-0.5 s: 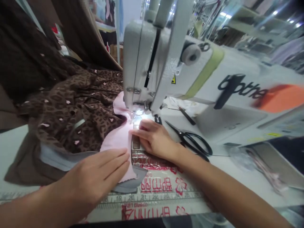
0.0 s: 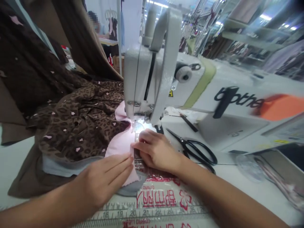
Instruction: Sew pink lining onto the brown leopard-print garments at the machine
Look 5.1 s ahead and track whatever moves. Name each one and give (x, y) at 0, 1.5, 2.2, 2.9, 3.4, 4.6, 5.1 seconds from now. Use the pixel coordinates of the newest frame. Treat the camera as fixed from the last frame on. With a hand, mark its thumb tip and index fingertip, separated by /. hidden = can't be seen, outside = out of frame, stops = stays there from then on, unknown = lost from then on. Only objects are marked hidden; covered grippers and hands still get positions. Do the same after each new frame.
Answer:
brown leopard-print garment: (76, 127) (70, 128) (73, 129) (76, 125) (75, 122) (76, 118) (74, 116)
pink lining strip: (121, 143) (121, 133) (118, 138) (119, 135) (118, 135) (119, 132) (118, 129)
left hand: (119, 178)/(135, 171) (127, 159)/(124, 152) (126, 175)/(125, 179) (120, 168)/(127, 165) (120, 167)/(128, 166) (120, 167)/(129, 159) (122, 160)/(129, 157)
right hand: (140, 148)/(132, 148) (134, 148)/(134, 153) (131, 154)/(130, 158) (131, 158)/(130, 160) (133, 164)/(132, 163) (139, 164)/(128, 155) (139, 156)/(129, 150)

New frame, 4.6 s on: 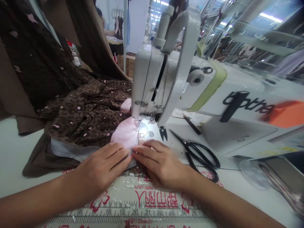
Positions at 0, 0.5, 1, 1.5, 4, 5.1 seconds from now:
brown leopard-print garment: (85, 117) (83, 115) (89, 107) (93, 106) (27, 135) (86, 132)
pink lining strip: (125, 132) (124, 129) (126, 119) (127, 116) (102, 117) (108, 131)
left hand: (125, 167)/(134, 160) (127, 160)/(134, 157) (130, 144)/(137, 141) (130, 141)/(138, 138) (33, 160)/(50, 159) (125, 89)/(123, 89)
right hand: (143, 165)/(132, 155) (143, 157)/(133, 151) (145, 146)/(135, 139) (145, 143)/(136, 138) (50, 165)/(62, 162) (84, 164)/(79, 159)

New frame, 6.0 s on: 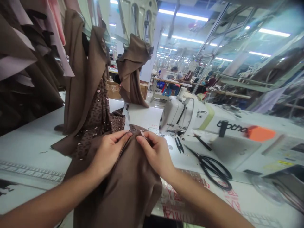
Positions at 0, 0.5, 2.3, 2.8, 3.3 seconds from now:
brown leopard-print garment: (126, 177) (127, 180) (130, 171) (113, 166) (96, 161)
pink lining strip: hidden hidden (154, 138) (137, 132) (120, 127)
large black scissors: (210, 167) (210, 167) (160, 161) (176, 166) (198, 166)
left hand: (136, 134)/(137, 134) (134, 139)/(136, 138) (137, 142)/(135, 140) unknown
right hand: (138, 139)/(136, 145) (135, 142)/(138, 149) (154, 170)/(153, 148) (167, 171)/(166, 159) (195, 172)/(192, 157)

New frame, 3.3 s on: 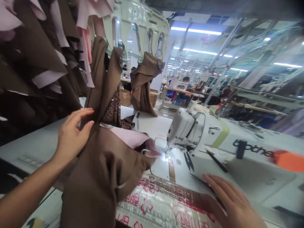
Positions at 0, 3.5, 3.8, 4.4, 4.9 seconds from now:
large black scissors: (211, 189) hidden (225, 195) stops
brown leopard-print garment: hidden (99, 125) (98, 128) (96, 123) (102, 134)
left hand: (99, 124)/(102, 119) (89, 112)/(87, 117) (62, 106)/(61, 110) (144, 135)/(147, 138) unknown

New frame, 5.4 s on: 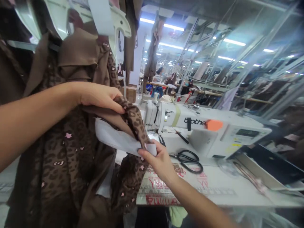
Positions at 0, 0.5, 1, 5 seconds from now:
brown leopard-print garment: (76, 152) (77, 156) (85, 145) (74, 149)
right hand: (139, 149)/(142, 149) (160, 152)/(162, 147) unknown

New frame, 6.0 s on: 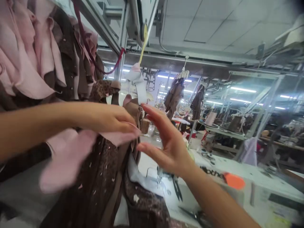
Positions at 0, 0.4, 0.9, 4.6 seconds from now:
brown leopard-print garment: (107, 177) (107, 177) (107, 177) (114, 193)
pink lining strip: (83, 146) (163, 218) (154, 208) outside
left hand: (131, 123)/(126, 119) (158, 197)/(150, 197) (166, 203)/(159, 205) (154, 198)/(158, 201)
right hand: (137, 146)/(142, 110) (172, 227)/outside (180, 212)/outside outside

